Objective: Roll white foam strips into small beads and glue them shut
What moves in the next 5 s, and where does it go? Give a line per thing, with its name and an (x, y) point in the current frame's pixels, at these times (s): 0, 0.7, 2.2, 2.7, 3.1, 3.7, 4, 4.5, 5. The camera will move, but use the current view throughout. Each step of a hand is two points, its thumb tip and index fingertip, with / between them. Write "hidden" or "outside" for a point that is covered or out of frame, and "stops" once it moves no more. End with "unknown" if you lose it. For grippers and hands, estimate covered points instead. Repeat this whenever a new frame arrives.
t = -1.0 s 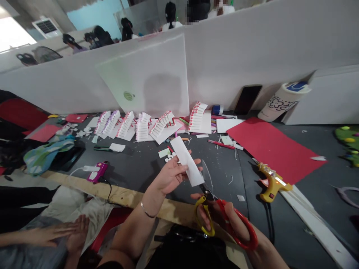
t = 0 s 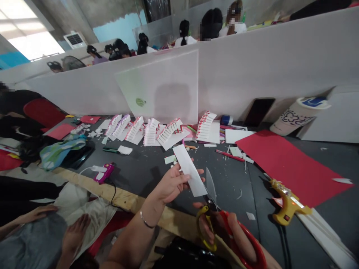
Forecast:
scissors with red and yellow handles: (218, 215) (218, 212) (220, 217) (221, 219) (222, 219) (222, 219) (223, 220) (223, 219) (225, 216)
white foam strip: (190, 170) (194, 169) (195, 173) (198, 177) (199, 178) (201, 177) (201, 177) (202, 176) (206, 180)
left hand: (192, 177)/(193, 161) (195, 177)/(197, 162) (203, 182)/(201, 161) (199, 175)/(200, 161) (197, 173)/(203, 170) (204, 181)/(209, 179) (204, 180)/(210, 175) (205, 174)/(207, 172) (212, 182)/(215, 180)
right hand: (233, 231)/(204, 208) (230, 210)/(200, 214) (233, 221)/(198, 216) (232, 221)/(202, 215) (230, 220)/(205, 225) (231, 220)/(199, 211) (229, 221)/(200, 217) (228, 224)/(206, 208) (237, 220)/(218, 183)

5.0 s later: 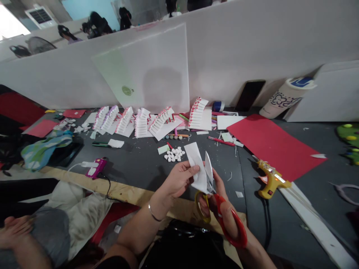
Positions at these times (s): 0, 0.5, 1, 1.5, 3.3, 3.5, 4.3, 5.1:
scissors with red and yellow handles: (215, 199) (215, 199) (215, 200) (215, 199) (271, 153) (272, 153) (276, 150) (276, 150)
white foam strip: (197, 167) (197, 167) (196, 170) (197, 176) (181, 166) (187, 182) (192, 172) (200, 169)
white foam strip: hidden hidden hidden hidden hidden hidden (218, 160) (233, 160)
left hand: (202, 168)/(206, 166) (203, 168)/(207, 169) (195, 158)/(201, 158) (200, 164)/(203, 166) (181, 166)/(180, 164) (186, 180)/(186, 179) (188, 169)/(184, 169) (195, 173)/(198, 170)
right hand: (225, 201)/(209, 169) (220, 198)/(207, 173) (219, 201)/(206, 173) (222, 206)/(213, 170) (260, 156)/(265, 148) unknown

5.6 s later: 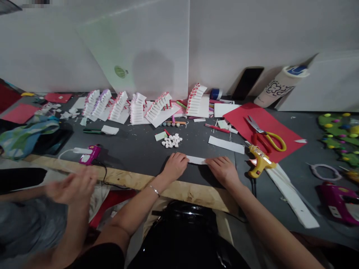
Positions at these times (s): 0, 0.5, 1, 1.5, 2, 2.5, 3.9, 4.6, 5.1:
left hand: (186, 163)/(187, 164) (183, 162)/(183, 162) (181, 160)/(181, 162) (181, 159)/(178, 161) (180, 158)/(181, 156) (185, 163)/(194, 161) (190, 163)/(190, 163) (194, 164)/(191, 161) (187, 162)/(187, 162)
right hand: (209, 164)/(205, 164) (208, 164)/(207, 166) (212, 163)/(211, 165) (211, 161)/(213, 166) (209, 159)/(214, 163) (212, 159)/(213, 159) (207, 169)/(203, 164) stops

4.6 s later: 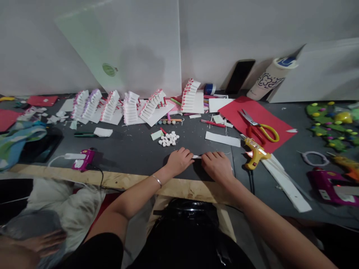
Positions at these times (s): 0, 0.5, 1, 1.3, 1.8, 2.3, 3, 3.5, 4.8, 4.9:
white foam strip: (197, 157) (195, 158) (193, 161) (194, 161) (193, 161) (194, 161) (197, 161) (196, 161) (189, 163) (189, 163)
left hand: (192, 161)/(189, 158) (186, 160)/(186, 160) (181, 162)/(179, 163) (180, 162)/(178, 163) (178, 161)/(176, 164) (178, 160)/(184, 157) (176, 160)/(193, 163) (181, 161)/(191, 163) (182, 165)/(181, 167) (182, 166)/(180, 167)
right hand: (204, 158)/(204, 162) (205, 160)/(204, 161) (206, 163)/(206, 164) (208, 162)/(208, 164) (209, 160)/(209, 163) (207, 159)/(211, 158) (208, 158)/(208, 159) (198, 161)/(199, 163) (199, 165)/(196, 165) (199, 164)/(197, 165)

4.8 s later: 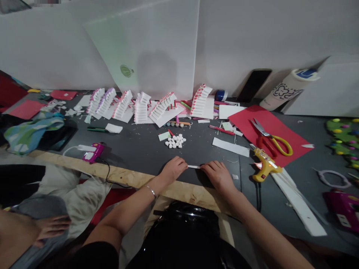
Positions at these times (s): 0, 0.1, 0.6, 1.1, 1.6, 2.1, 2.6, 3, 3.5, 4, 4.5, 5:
white foam strip: (194, 167) (194, 167) (193, 167) (194, 167) (194, 166) (194, 164) (191, 166) (192, 168) (194, 165) (195, 165) (194, 166) (203, 179)
left hand: (187, 168)/(186, 169) (186, 168)/(185, 170) (182, 166)/(183, 167) (183, 164)/(182, 165) (180, 163)/(182, 165) (187, 172)/(187, 177) (184, 163)/(184, 163) (181, 161)/(180, 162) (182, 164)/(183, 164) (181, 162)/(180, 164) (181, 163)/(183, 162) (201, 183)/(201, 182)
right hand: (204, 169)/(201, 169) (204, 169)/(202, 170) (204, 169)/(205, 171) (205, 166)/(208, 169) (208, 166)/(208, 169) (210, 167)/(209, 171) (208, 172)/(207, 177) (209, 171)/(206, 175) (209, 168)/(208, 171) (209, 166)/(209, 168) (208, 165)/(208, 170) (209, 182)/(210, 185)

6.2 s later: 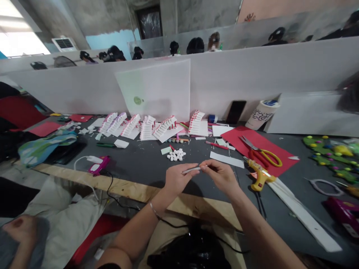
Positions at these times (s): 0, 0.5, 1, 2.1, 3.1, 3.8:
white foam strip: (193, 170) (194, 160) (196, 157) (201, 157) stops
left hand: (197, 171)/(198, 167) (193, 161)/(194, 164) (194, 158)/(195, 160) (200, 156)/(200, 159) stops
right hand: (201, 167)/(200, 168) (198, 160)/(199, 162) (199, 157)/(200, 160) (203, 156)/(202, 159) stops

